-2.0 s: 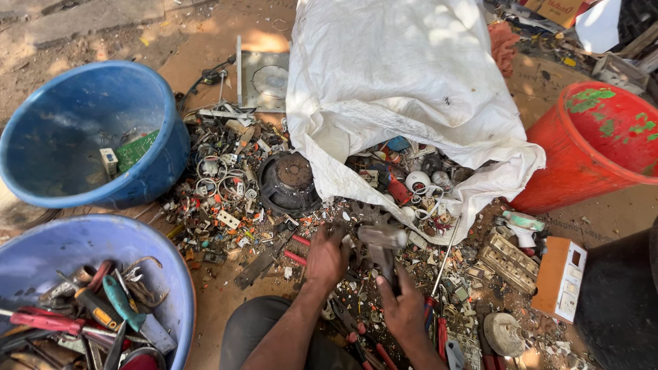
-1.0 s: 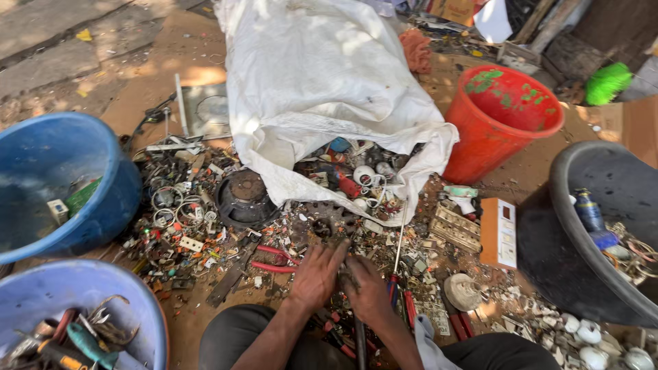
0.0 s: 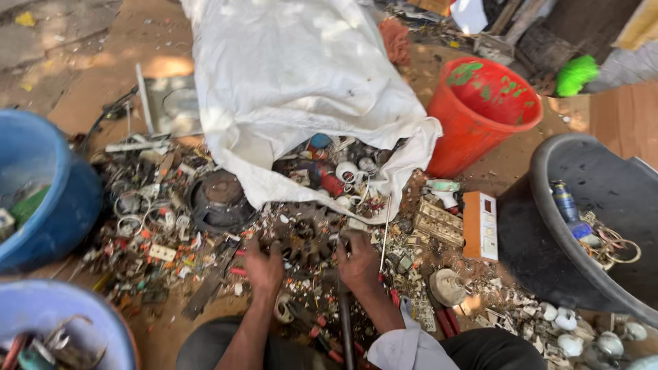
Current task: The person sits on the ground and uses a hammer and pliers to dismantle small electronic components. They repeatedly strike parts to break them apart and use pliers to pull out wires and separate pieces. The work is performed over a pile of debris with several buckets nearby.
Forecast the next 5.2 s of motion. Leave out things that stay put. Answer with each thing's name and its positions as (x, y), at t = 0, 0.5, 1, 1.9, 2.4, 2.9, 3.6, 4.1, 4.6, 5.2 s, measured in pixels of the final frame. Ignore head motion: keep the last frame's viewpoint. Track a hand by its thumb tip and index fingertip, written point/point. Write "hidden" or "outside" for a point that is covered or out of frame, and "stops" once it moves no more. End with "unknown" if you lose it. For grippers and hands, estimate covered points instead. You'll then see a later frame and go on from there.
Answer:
metal hammer with dark handle: (343, 302) (343, 302) (343, 302) (343, 302) (343, 302) (343, 302) (343, 302) (334, 304) (328, 287) (289, 247)
small beige plastic electrical component: hidden hidden hidden hidden hidden (357, 274) (326, 259) (294, 251) stops
left hand: (276, 241)/(264, 229) (277, 248)/(268, 236) (327, 261)/(318, 236) (297, 252)/(292, 246) (300, 244)/(292, 230) (317, 265)/(315, 255) (322, 262)/(322, 258) (292, 249)/(293, 247) (288, 251)/(283, 229) (292, 252)/(294, 238)
right hand: (339, 234)/(345, 224) (345, 248)/(344, 242) (504, 223)/(493, 219) (421, 230)/(422, 224) (406, 240)/(409, 234) (363, 276)/(365, 270) (370, 258)/(368, 256) (337, 307)/(346, 296) (335, 303)/(339, 308) (331, 273)/(338, 253)

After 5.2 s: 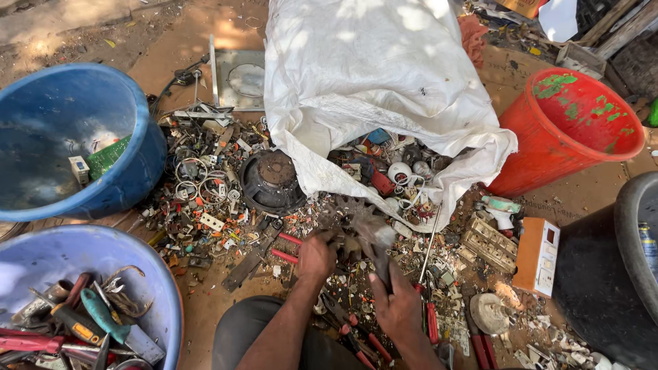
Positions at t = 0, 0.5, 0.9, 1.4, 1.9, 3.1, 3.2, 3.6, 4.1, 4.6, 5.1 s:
metal hammer with dark handle: (378, 250) (393, 252) (376, 248) (370, 237) (366, 246) (415, 278) (360, 260) (383, 265) (371, 313) (383, 344) outside
small beige plastic electrical component: (335, 239) (335, 241) (334, 241) (332, 234) (333, 239) (335, 239) (334, 239) (334, 238) (344, 252) (356, 269) (368, 287)
left hand: (333, 245)/(337, 232) (331, 247)/(335, 234) (332, 249)/(335, 233) (335, 244)/(336, 231) (332, 247)/(335, 236) (337, 240)/(336, 230) (336, 242)/(337, 232) (336, 244)/(334, 232) (326, 250)/(337, 238) (327, 252)/(337, 239) (366, 283)/(366, 280)
right hand: (375, 275)/(385, 256) (380, 278)/(391, 260) (373, 275)/(381, 255) (373, 266)/(383, 243) (372, 274)/(381, 251) (391, 282)/(399, 270) (372, 279)/(383, 261) (382, 267)/(384, 251) (370, 324)/(371, 327) (371, 305)/(376, 293) (379, 286)/(370, 283)

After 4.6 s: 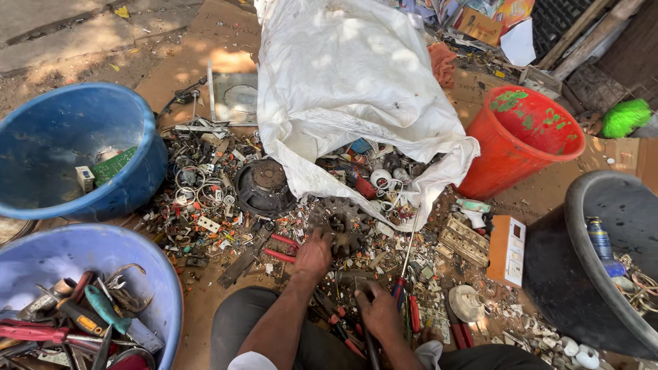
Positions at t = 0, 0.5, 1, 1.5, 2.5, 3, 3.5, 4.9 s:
metal hammer with dark handle: (363, 298) (376, 308) stops
small beige plastic electrical component: (343, 257) (355, 272) (352, 275) (355, 277) (357, 274) (352, 271) (356, 278) hidden
left hand: (318, 245)/(327, 234) (353, 267)/(353, 266) (350, 270)/(350, 270) (352, 266)/(352, 276) (356, 266)/(355, 271) (347, 256)/(349, 262) (355, 257)/(358, 257) (315, 219)/(317, 225)
right hand: (359, 291)/(363, 282) (364, 270)/(357, 269) (360, 278)/(357, 272) (364, 281)/(357, 284) (363, 275)/(360, 270) (367, 271)/(362, 275) (371, 267)/(357, 266) (390, 261)/(393, 255)

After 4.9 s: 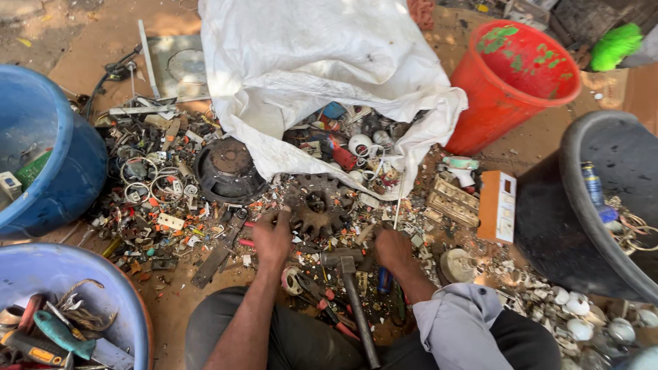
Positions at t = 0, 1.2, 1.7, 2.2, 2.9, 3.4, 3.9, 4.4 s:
metal hammer with dark handle: (351, 283) (351, 283) (351, 283) (351, 283) (348, 282) (352, 245) (333, 222) (334, 228)
thin copper strip: hidden hidden (325, 251) (309, 248) hidden hidden hidden hidden
left hand: (286, 210)/(289, 216) (319, 239)/(324, 242) (297, 228)/(304, 230) (286, 220)/(299, 223) (300, 230)/(299, 229) (291, 233)/(289, 224) (292, 231)/(288, 223) (294, 231)/(286, 218)
right hand: (374, 242)/(377, 235) (371, 237)/(368, 222) (339, 256)/(335, 257) (339, 260)/(336, 248) (342, 294)/(352, 284) (350, 280)/(355, 276) (336, 250)/(340, 234) (337, 242)/(343, 230)

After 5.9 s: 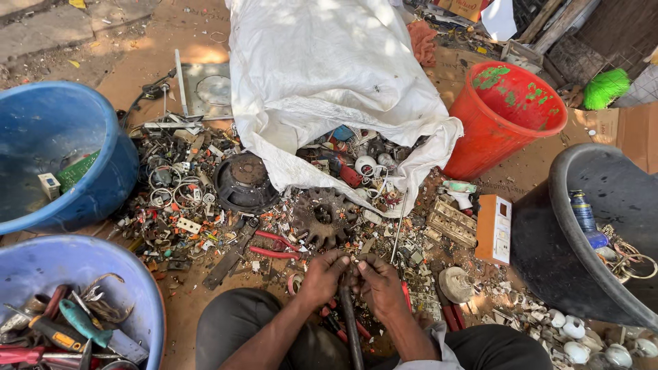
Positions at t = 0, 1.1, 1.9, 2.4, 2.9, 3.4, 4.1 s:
left hand: (348, 261)/(353, 266) (349, 260)/(352, 257) (252, 219)/(242, 217) (255, 214)/(247, 211) (250, 214)/(245, 212) (323, 226)/(323, 224) (378, 250)/(377, 251)
right hand: (361, 263)/(358, 264) (359, 259)/(359, 269) (266, 189)/(268, 192) (257, 186)/(256, 189) (282, 208)/(283, 208) outside (438, 271)/(439, 261)

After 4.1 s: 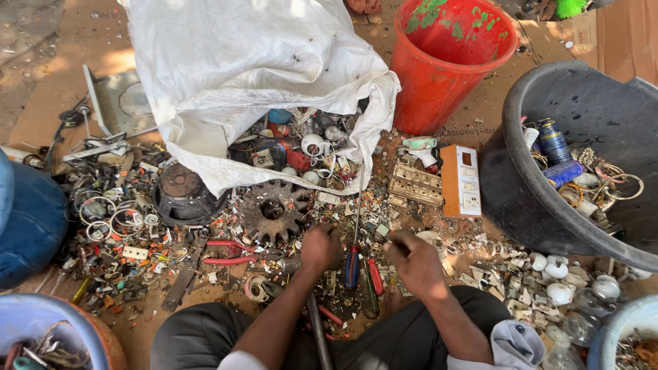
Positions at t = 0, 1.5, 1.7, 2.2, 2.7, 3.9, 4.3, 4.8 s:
metal hammer with dark handle: (311, 303) (311, 303) (311, 303) (305, 273) (285, 230) (282, 217) (297, 268) (287, 310)
thin copper strip: hidden (306, 251) (299, 246) (267, 229) (264, 233) (266, 229) (264, 228) (311, 268)
left hand: (336, 231)/(337, 232) (302, 249)/(306, 244) (291, 242)/(294, 237) (265, 231)/(264, 225) (263, 234)/(263, 226) (262, 239)/(261, 227) (263, 228)/(267, 221) (300, 265)/(308, 260)
right hand: (385, 245)/(387, 234) (310, 250)/(316, 246) (308, 251)/(309, 238) (305, 274)/(309, 284) (290, 246)/(294, 235) (290, 240)/(294, 221) (297, 285)/(302, 285) (315, 276)/(315, 261)

